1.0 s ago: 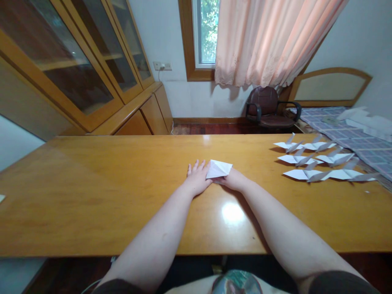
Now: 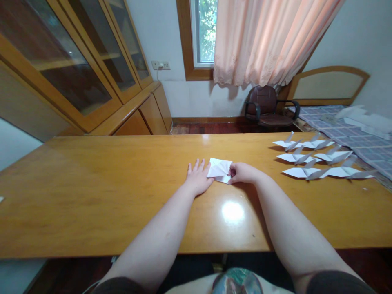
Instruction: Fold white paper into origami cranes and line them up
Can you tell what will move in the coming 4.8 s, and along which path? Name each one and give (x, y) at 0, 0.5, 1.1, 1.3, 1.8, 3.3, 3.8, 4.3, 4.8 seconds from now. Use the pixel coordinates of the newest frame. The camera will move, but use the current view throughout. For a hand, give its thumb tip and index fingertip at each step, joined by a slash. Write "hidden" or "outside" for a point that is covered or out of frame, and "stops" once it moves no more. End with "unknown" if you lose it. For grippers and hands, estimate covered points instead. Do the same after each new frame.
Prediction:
white origami paper: (219, 170) (217, 170) (218, 170) (217, 170) (214, 171) (214, 176) (218, 175) (218, 172) (217, 168)
left hand: (214, 178)/(210, 163) (217, 180)/(210, 163) (214, 178)/(211, 164) (221, 182)/(218, 166) (224, 194)/(212, 183) (210, 176)/(206, 167) (210, 170)/(209, 170) (210, 163)/(214, 164) (218, 178)/(210, 157)
right hand: (230, 182)/(230, 177) (220, 171)/(215, 162) (219, 174)/(217, 161) (216, 176)/(214, 162) (216, 174)/(215, 162) (214, 172)/(218, 168) (219, 165)/(223, 166) (219, 166)/(220, 164) (219, 164)/(218, 163)

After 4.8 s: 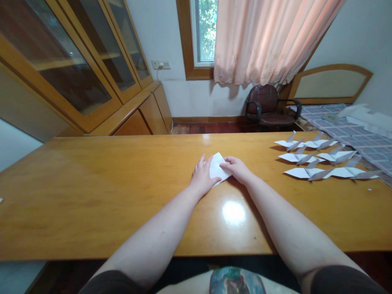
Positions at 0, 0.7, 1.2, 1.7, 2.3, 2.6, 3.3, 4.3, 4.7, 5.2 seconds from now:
left hand: (219, 179)/(211, 157) (217, 170)/(216, 167) (216, 174)/(212, 161) (215, 177)/(214, 162) (217, 179)/(216, 165) (214, 177)/(216, 166) (218, 182)/(215, 167) (211, 173)/(209, 163) (201, 171)/(208, 167) (208, 174)/(208, 174)
right hand: (220, 164)/(219, 164) (225, 158)/(224, 157) (222, 163)/(221, 159) (221, 168)/(223, 164) (220, 168)/(215, 160) (221, 170)/(215, 161) (217, 173)/(213, 162) (219, 171)/(216, 167) (219, 174)/(215, 167) (218, 178)/(213, 173)

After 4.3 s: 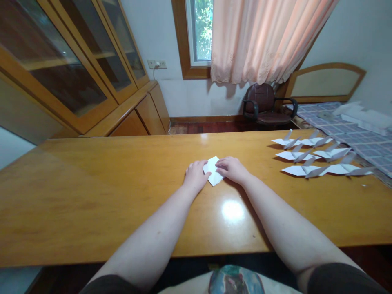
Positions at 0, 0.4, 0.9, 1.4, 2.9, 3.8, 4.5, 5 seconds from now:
left hand: (210, 172)/(207, 162) (199, 170)/(206, 167) (206, 174)/(207, 174) (208, 171)/(209, 168) (208, 172)/(207, 169) stops
right hand: (217, 170)/(214, 167) (217, 173)/(213, 166) (217, 178)/(212, 172) (217, 172)/(212, 171) (218, 176)/(217, 176) (225, 178)/(220, 176) (222, 181)/(220, 177) (224, 182)/(222, 178)

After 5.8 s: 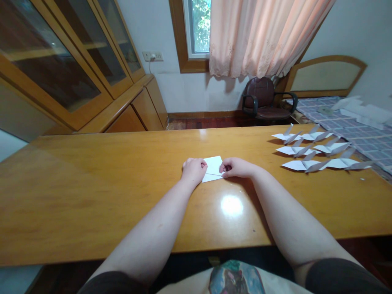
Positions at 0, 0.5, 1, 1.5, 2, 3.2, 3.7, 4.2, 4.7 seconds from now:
white origami paper: (213, 169) (213, 169) (213, 169) (211, 167) (208, 162) stops
left hand: (205, 166)/(206, 167) (205, 166)/(206, 167) (205, 166)/(206, 167) (203, 164)/(203, 165) (213, 170)/(213, 170) (214, 172)/(215, 173) stops
right hand: (224, 177)/(221, 174) (225, 176)/(222, 175) (226, 177)/(226, 177) (223, 177)/(224, 174) (220, 169)/(220, 170) (219, 170)/(218, 170) stops

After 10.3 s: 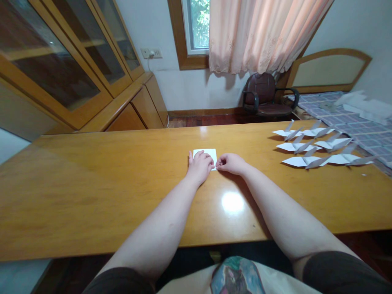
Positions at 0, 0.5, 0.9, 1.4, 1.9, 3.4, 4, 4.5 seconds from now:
white origami paper: (206, 158) (206, 160) (206, 158) (207, 159) (207, 159) (206, 159) (206, 159) (215, 163)
left hand: (212, 166)/(212, 164) (203, 160)/(203, 152) (214, 168)/(213, 166) (211, 164)/(212, 165) (210, 164)/(212, 165) (203, 163)/(203, 163) (213, 172)/(207, 160) (214, 172)/(214, 163)
right hand: (218, 168)/(218, 168) (218, 168)/(215, 167) (218, 169)/(217, 168) (218, 167)/(213, 168) (221, 168)/(216, 171) (220, 167)/(215, 169) (221, 156)/(218, 152) (227, 156)/(220, 156)

